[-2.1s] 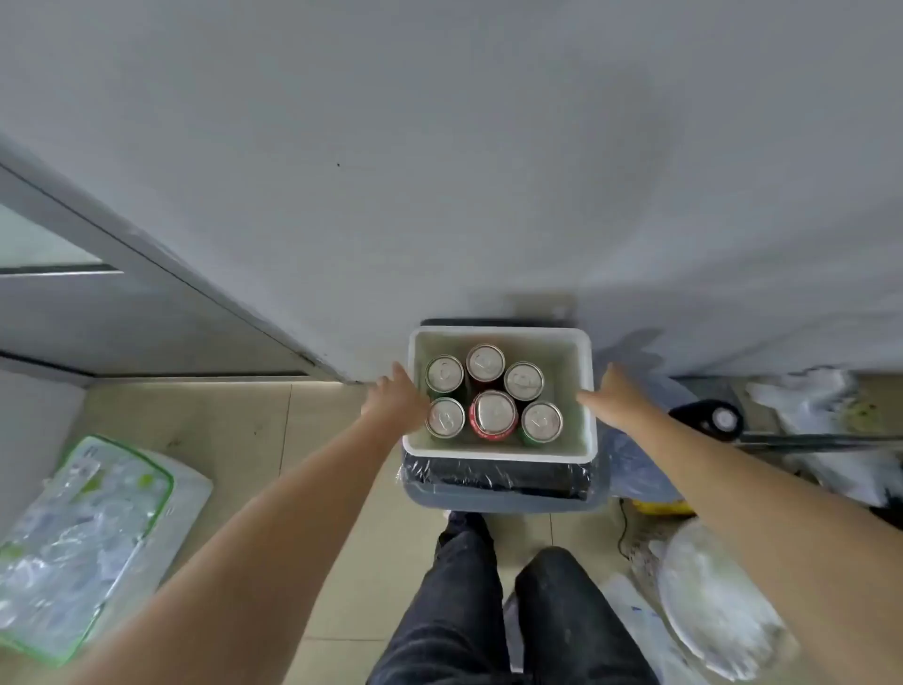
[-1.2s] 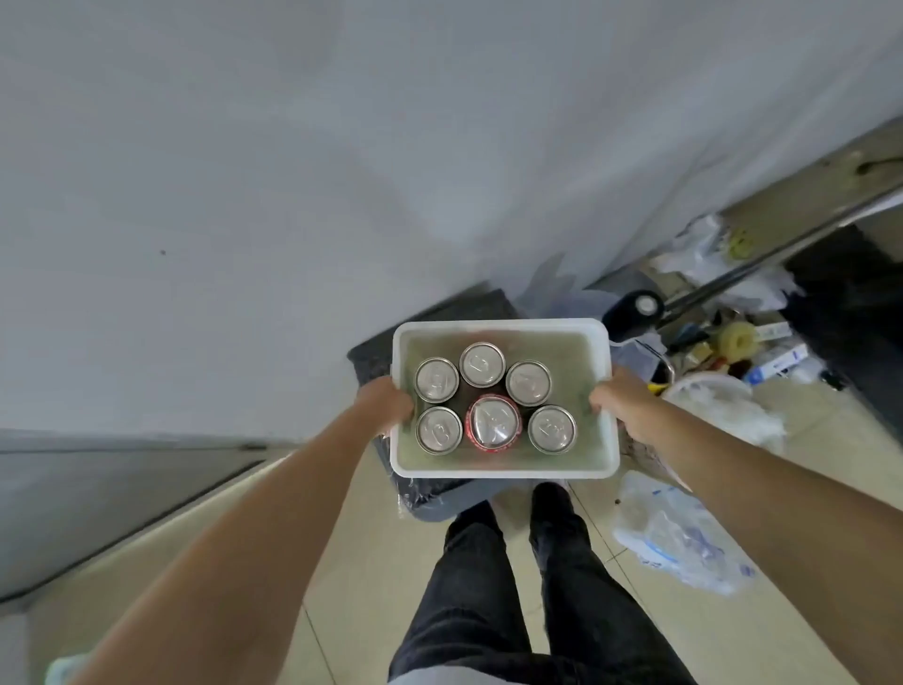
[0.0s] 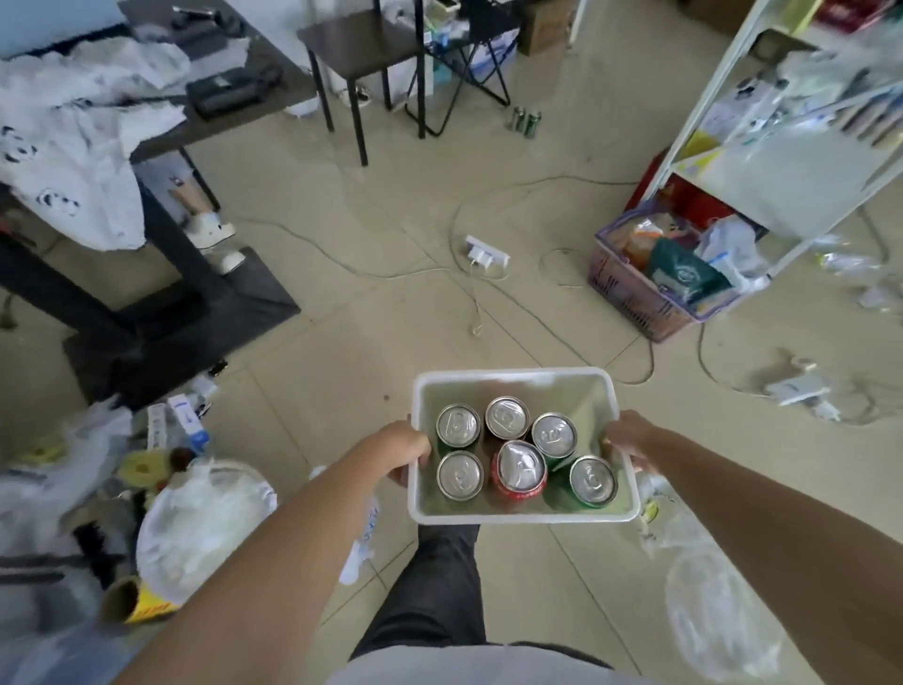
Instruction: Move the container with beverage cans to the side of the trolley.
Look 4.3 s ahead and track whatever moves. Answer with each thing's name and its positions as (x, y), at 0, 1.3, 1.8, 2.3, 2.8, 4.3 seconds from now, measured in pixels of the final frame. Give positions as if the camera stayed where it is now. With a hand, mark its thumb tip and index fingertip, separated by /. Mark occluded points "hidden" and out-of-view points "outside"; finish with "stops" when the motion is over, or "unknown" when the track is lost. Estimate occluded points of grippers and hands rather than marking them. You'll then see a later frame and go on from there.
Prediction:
white plastic container: (522, 445) (459, 81) (487, 2) outside outside outside
green Sprite can: (457, 428) (433, 75) outside outside outside outside
red can with blue and white stripes: (519, 470) (465, 77) outside outside outside outside
green Sprite can: (460, 476) (432, 93) (466, 10) outside outside outside
green Sprite can: (588, 482) (490, 82) outside outside outside outside
red Coca-Cola can: (506, 419) (460, 69) outside outside outside outside
green Sprite can: (553, 438) (486, 74) outside outside outside outside
left hand: (418, 463)/(418, 468) (407, 71)/(406, 83) outside/(451, 5) outside outside outside
right hand: (608, 443)/(597, 437) (509, 94)/(501, 88) (523, 22)/(519, 4) outside outside outside

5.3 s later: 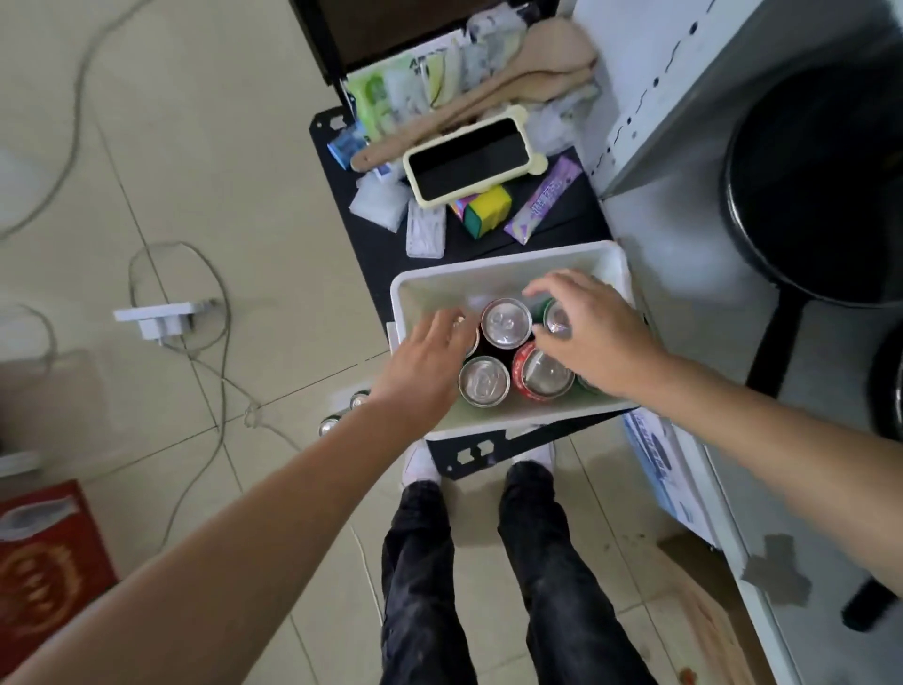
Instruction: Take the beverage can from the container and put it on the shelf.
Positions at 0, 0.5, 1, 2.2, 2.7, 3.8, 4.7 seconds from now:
green Sprite can: (464, 336) (463, 340) (574, 339) outside stops
red can with blue and white stripes: (542, 371) (536, 368) (612, 403) outside stops
green Sprite can: (588, 438) (596, 368) (596, 368) (596, 368) (583, 370) hidden hidden
left hand: (441, 369)/(473, 310) (434, 357)/(467, 307) (550, 385)/(630, 294) unknown
right hand: (534, 328)/(528, 287) (519, 396)/(548, 332) (587, 461)/(662, 339) unknown

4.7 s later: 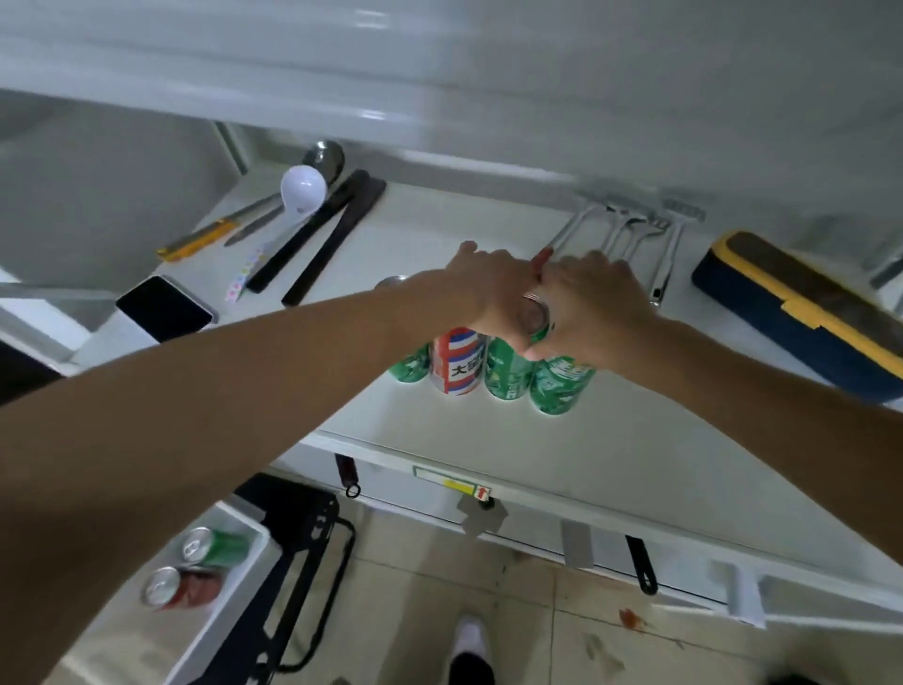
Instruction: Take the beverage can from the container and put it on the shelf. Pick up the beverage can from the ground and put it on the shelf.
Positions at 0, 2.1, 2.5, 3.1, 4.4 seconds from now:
red Coca-Cola can: (181, 588) hidden (622, 373) (604, 394) (604, 394)
green Sprite can: (214, 548) hidden (671, 393) (659, 403) (659, 403)

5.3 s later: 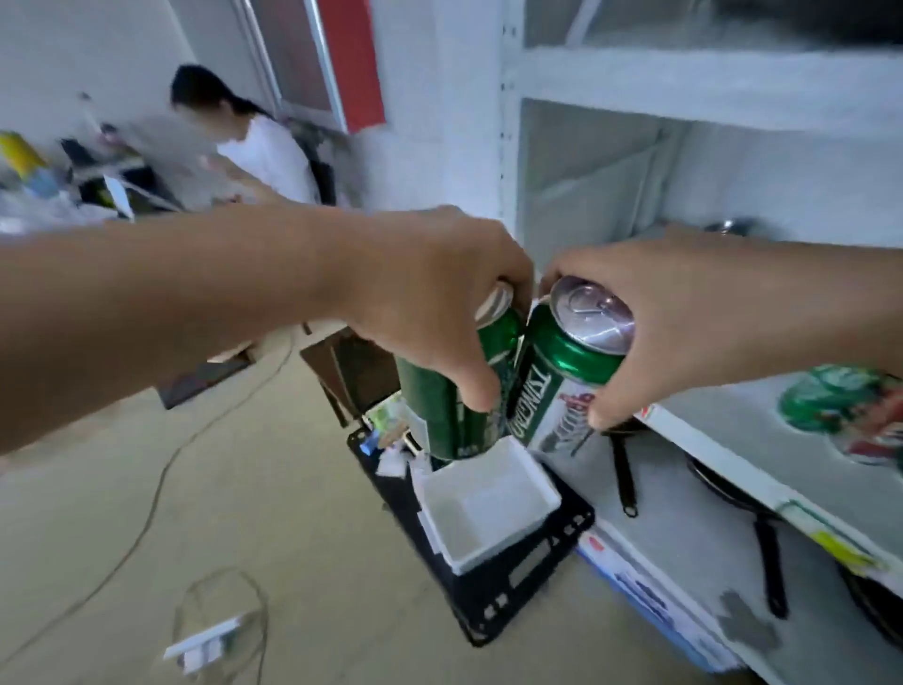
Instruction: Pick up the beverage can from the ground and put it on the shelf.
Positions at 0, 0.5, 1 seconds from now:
green Tsingtao beer can: (459, 379) outside outside
green Tsingtao beer can: (569, 370) outside outside
left hand: (496, 405)/(518, 336) outside outside

